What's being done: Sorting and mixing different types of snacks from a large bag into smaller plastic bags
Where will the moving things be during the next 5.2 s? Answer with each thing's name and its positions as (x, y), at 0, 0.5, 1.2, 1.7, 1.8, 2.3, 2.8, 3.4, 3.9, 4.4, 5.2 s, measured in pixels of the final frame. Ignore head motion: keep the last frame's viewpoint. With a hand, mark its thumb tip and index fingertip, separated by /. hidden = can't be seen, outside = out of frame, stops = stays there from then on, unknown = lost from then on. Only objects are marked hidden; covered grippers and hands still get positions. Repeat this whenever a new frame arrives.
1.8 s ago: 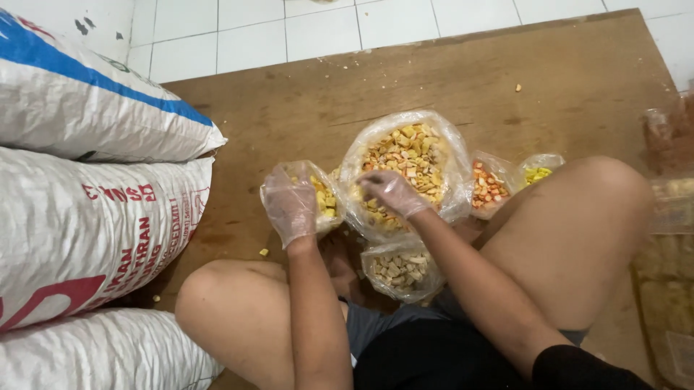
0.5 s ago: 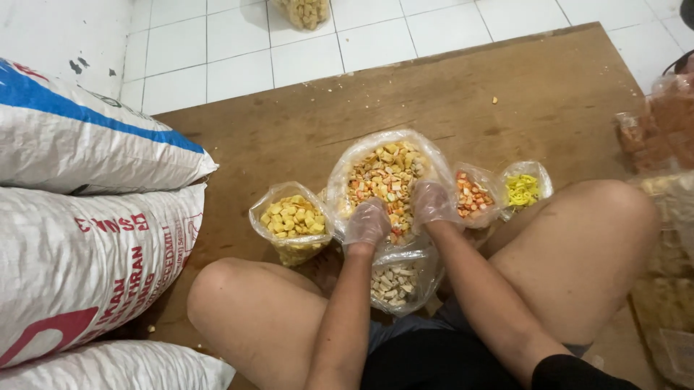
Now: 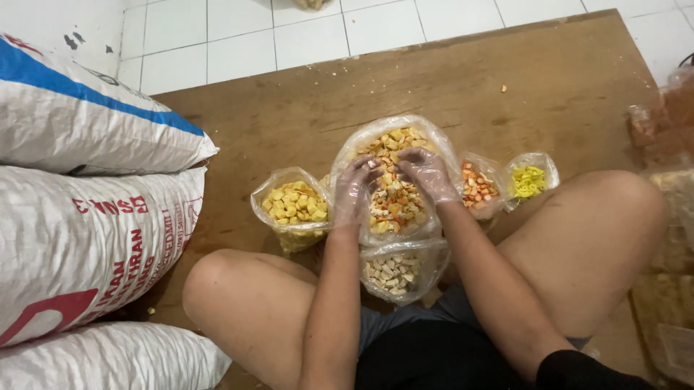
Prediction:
left hand: (369, 164)/(369, 157) (373, 168)/(377, 158) (416, 240)/(416, 239) (381, 191)/(381, 184) (360, 177)/(361, 171) (350, 172)/(347, 169) (378, 167)/(380, 163) (376, 182)/(373, 176) (395, 199)/(393, 189) (388, 192)/(383, 189) (371, 170)/(363, 163)
right hand: (399, 163)/(402, 150) (401, 162)/(403, 146) (409, 158)/(413, 145) (378, 185)/(378, 177) (364, 199)/(364, 194) (355, 169)/(351, 165) (395, 164)/(395, 153) (491, 159)/(493, 155) (406, 175)/(405, 162) (392, 198)/(392, 188) (390, 165)/(393, 160)

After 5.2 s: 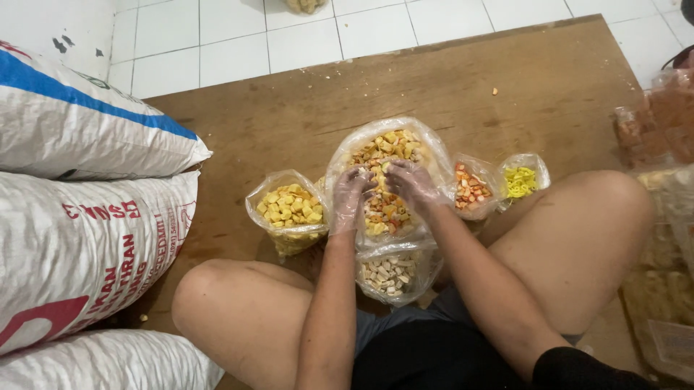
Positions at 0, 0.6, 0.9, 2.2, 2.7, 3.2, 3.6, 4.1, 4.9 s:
left hand: (368, 173)/(360, 166) (381, 185)/(376, 178) (382, 186)/(378, 181) (401, 244)/(393, 254) (382, 210)/(371, 209) (382, 206)/(380, 206) (375, 185)/(375, 183) (356, 173)/(358, 171) (368, 180)/(364, 169)
right hand: (387, 167)/(390, 162) (483, 157)/(486, 149) (474, 166)/(497, 163) (420, 153)/(427, 149) (390, 206)/(403, 196) (382, 210)/(384, 196) (389, 173)/(391, 168) (407, 181)/(397, 159) (384, 178)/(388, 173)

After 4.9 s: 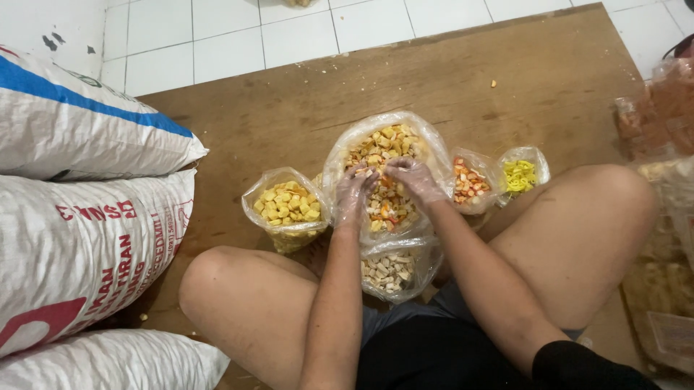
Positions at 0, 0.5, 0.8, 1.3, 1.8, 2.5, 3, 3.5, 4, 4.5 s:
white snack piece: hidden hidden hidden hidden hidden hidden (395, 167) (386, 185) (389, 252) hidden
left hand: (365, 177)/(361, 166) (366, 175)/(362, 163) (374, 178)/(364, 156) (370, 174)/(369, 163) (376, 191)/(375, 182) (408, 240)/(398, 244) (392, 218)/(390, 220) (376, 208)/(374, 203) (372, 211)/(372, 208) (364, 209)/(366, 206)
right hand: (382, 176)/(386, 170) (385, 170)/(389, 149) (384, 170)/(389, 155) (390, 165)/(395, 151) (392, 163)/(396, 150) (400, 160)/(407, 151) (399, 158)/(401, 158) (392, 181)/(387, 178) (393, 249)/(384, 247) (392, 198)/(394, 185)

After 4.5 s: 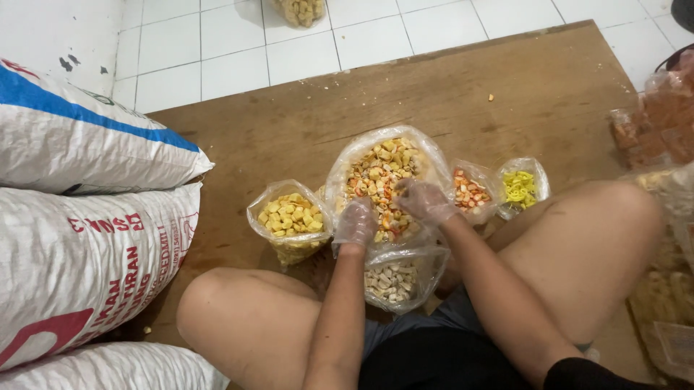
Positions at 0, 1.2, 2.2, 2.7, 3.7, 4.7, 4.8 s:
small yellow snack piece: hidden hidden hidden hidden hidden (366, 181) (344, 188)
left hand: (364, 220)/(365, 217) (372, 209)/(374, 212) (369, 199)/(368, 190) (375, 192)/(372, 185) (377, 201)/(376, 198) (367, 190)/(368, 197) (362, 193)/(364, 200)
right hand: (390, 208)/(392, 196) (386, 193)/(386, 180) (396, 187)/(398, 178) (397, 177)/(400, 174) (395, 178)/(399, 174) (370, 183)/(372, 173) (353, 193)/(349, 176)

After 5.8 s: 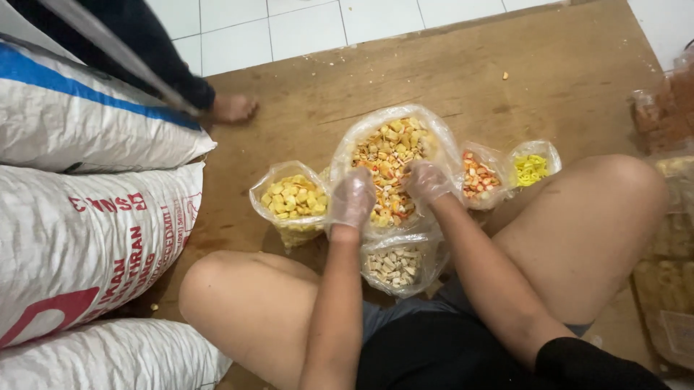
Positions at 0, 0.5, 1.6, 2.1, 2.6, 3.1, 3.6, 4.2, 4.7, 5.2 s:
round yellow cracker: hidden hidden hidden (392, 161) (389, 160) (389, 160) (379, 159) (351, 166) hidden hidden
small yellow snack piece: hidden hidden hidden (369, 173) (368, 171) (366, 169) (362, 171) (285, 177) hidden hidden
orange and white snack piece: hidden hidden hidden hidden hidden hidden hidden hidden (320, 186) (337, 175)
left hand: (362, 197)/(360, 197) (375, 206)/(371, 206) (383, 197)/(382, 196) (362, 164)/(366, 159) (362, 159)/(367, 153) (358, 157)/(367, 150) (361, 160)/(362, 153) (296, 168)/(292, 168) (278, 160)/(276, 161) (288, 156)/(283, 155)
right hand: (401, 186)/(405, 176) (406, 191)/(406, 184) (403, 180)/(399, 171) (408, 157)/(402, 141) (399, 157)/(398, 136) (398, 155)/(400, 137) (386, 157)/(386, 142) (356, 164)/(356, 146) (320, 188)/(320, 175) (343, 180)/(334, 164)

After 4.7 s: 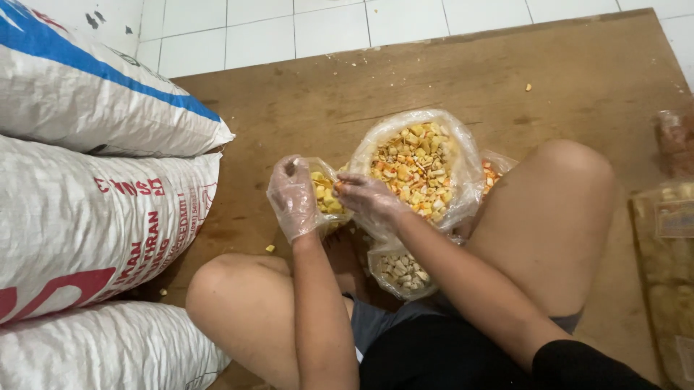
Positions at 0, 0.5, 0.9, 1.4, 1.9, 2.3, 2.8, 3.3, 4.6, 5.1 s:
orange and white snack piece: (338, 185) (356, 176) (402, 208) hidden hidden hidden hidden hidden hidden hidden
orange and white snack piece: hidden hidden hidden hidden hidden hidden hidden hidden (426, 155) (396, 155)
left hand: (300, 157)/(298, 157) (309, 154)/(304, 152) (353, 149)/(349, 144) (407, 167)/(408, 161) (437, 255)/(430, 241) (402, 201)/(396, 196) (402, 199)/(386, 180) (393, 174)/(395, 171) (395, 160)/(398, 155) (389, 157)/(393, 155)
right hand: (340, 188)/(339, 174) (362, 181)/(353, 165) (397, 189)/(391, 199) (503, 160)/(506, 160) (511, 162)/(498, 138) (433, 167)/(434, 159) (402, 194)/(395, 182) (407, 186)/(405, 184) (434, 146)/(431, 152) (398, 147)/(399, 148)

